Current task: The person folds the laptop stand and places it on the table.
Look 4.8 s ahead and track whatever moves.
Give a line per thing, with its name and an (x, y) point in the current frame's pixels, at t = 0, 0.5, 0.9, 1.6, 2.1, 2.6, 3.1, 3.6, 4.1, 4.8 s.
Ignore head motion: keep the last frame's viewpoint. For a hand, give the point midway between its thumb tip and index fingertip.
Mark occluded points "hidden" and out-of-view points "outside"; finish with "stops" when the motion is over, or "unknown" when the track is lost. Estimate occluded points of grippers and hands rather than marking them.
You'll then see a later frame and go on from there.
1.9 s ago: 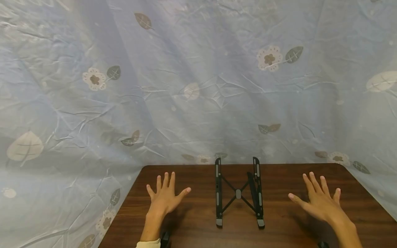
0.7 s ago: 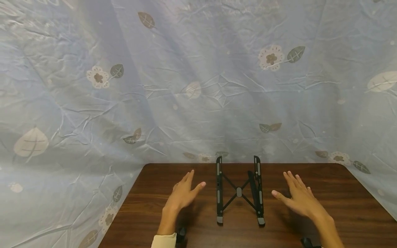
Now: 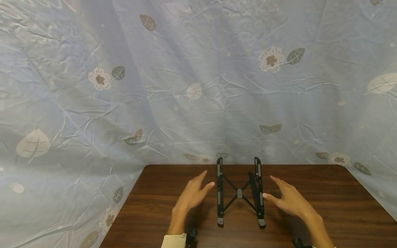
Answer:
left hand: (204, 174) (210, 172) (212, 174) (211, 177) stops

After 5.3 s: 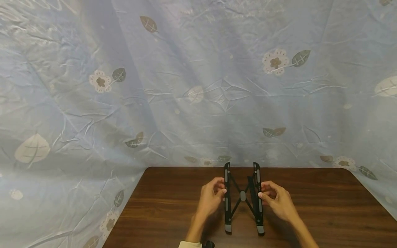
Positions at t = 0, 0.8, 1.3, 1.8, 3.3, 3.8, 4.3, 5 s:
left hand: (219, 183) (223, 185) (225, 186) (229, 187) (232, 188) (233, 188) (232, 186) (234, 174)
right hand: (250, 187) (246, 189) (244, 189) (242, 189) (241, 191) (241, 191) (241, 192) (241, 197)

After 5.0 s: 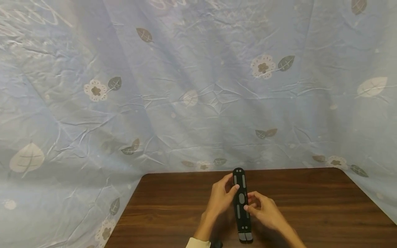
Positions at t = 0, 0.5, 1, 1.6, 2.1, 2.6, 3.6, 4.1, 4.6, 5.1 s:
left hand: (229, 176) (231, 169) (234, 168) (235, 168) (235, 169) (236, 170) (230, 169) (225, 172) (222, 173) (220, 174)
right hand: (237, 199) (237, 204) (240, 216) (242, 227) (243, 228) (242, 230) (244, 228) (244, 227) (246, 224) (247, 220)

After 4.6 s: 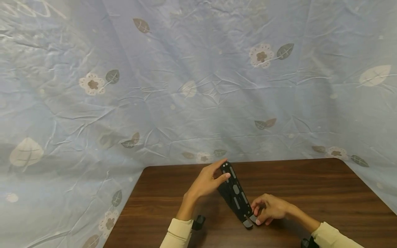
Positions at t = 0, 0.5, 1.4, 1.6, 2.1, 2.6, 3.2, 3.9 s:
left hand: (221, 164) (220, 165) (216, 162) (212, 162) (209, 166) (205, 168) (203, 169) (205, 174)
right hand: (245, 212) (246, 208) (247, 212) (246, 213) (246, 214) (245, 212) (248, 210) (253, 206)

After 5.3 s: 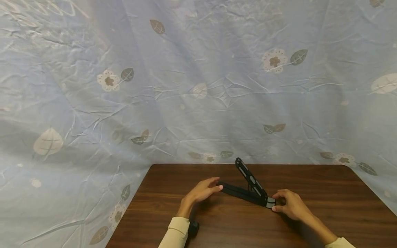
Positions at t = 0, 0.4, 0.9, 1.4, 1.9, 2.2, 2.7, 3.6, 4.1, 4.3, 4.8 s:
left hand: (214, 179) (214, 180) (214, 177) (216, 177) (216, 181) (215, 183) (213, 188) (214, 199) (214, 200) (214, 201) (216, 209)
right hand: (262, 200) (264, 197) (262, 196) (265, 195) (266, 194) (266, 194) (266, 192) (264, 186) (263, 191) (264, 190) (263, 187)

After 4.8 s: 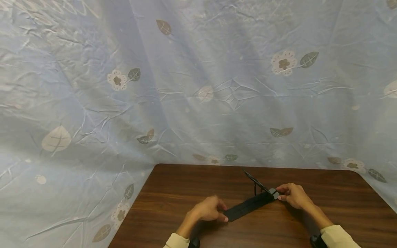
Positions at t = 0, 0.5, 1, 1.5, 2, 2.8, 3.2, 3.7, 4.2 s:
black folding laptop stand: (254, 200) (254, 204) (255, 205) (255, 205) (257, 206) (258, 206) stops
left hand: (220, 212) (224, 224) (227, 216) (232, 211) (235, 216) (244, 227) (250, 231) (253, 232) (255, 233)
right hand: (268, 191) (265, 189) (265, 187) (265, 189) (267, 187) (258, 183) (256, 183) stops

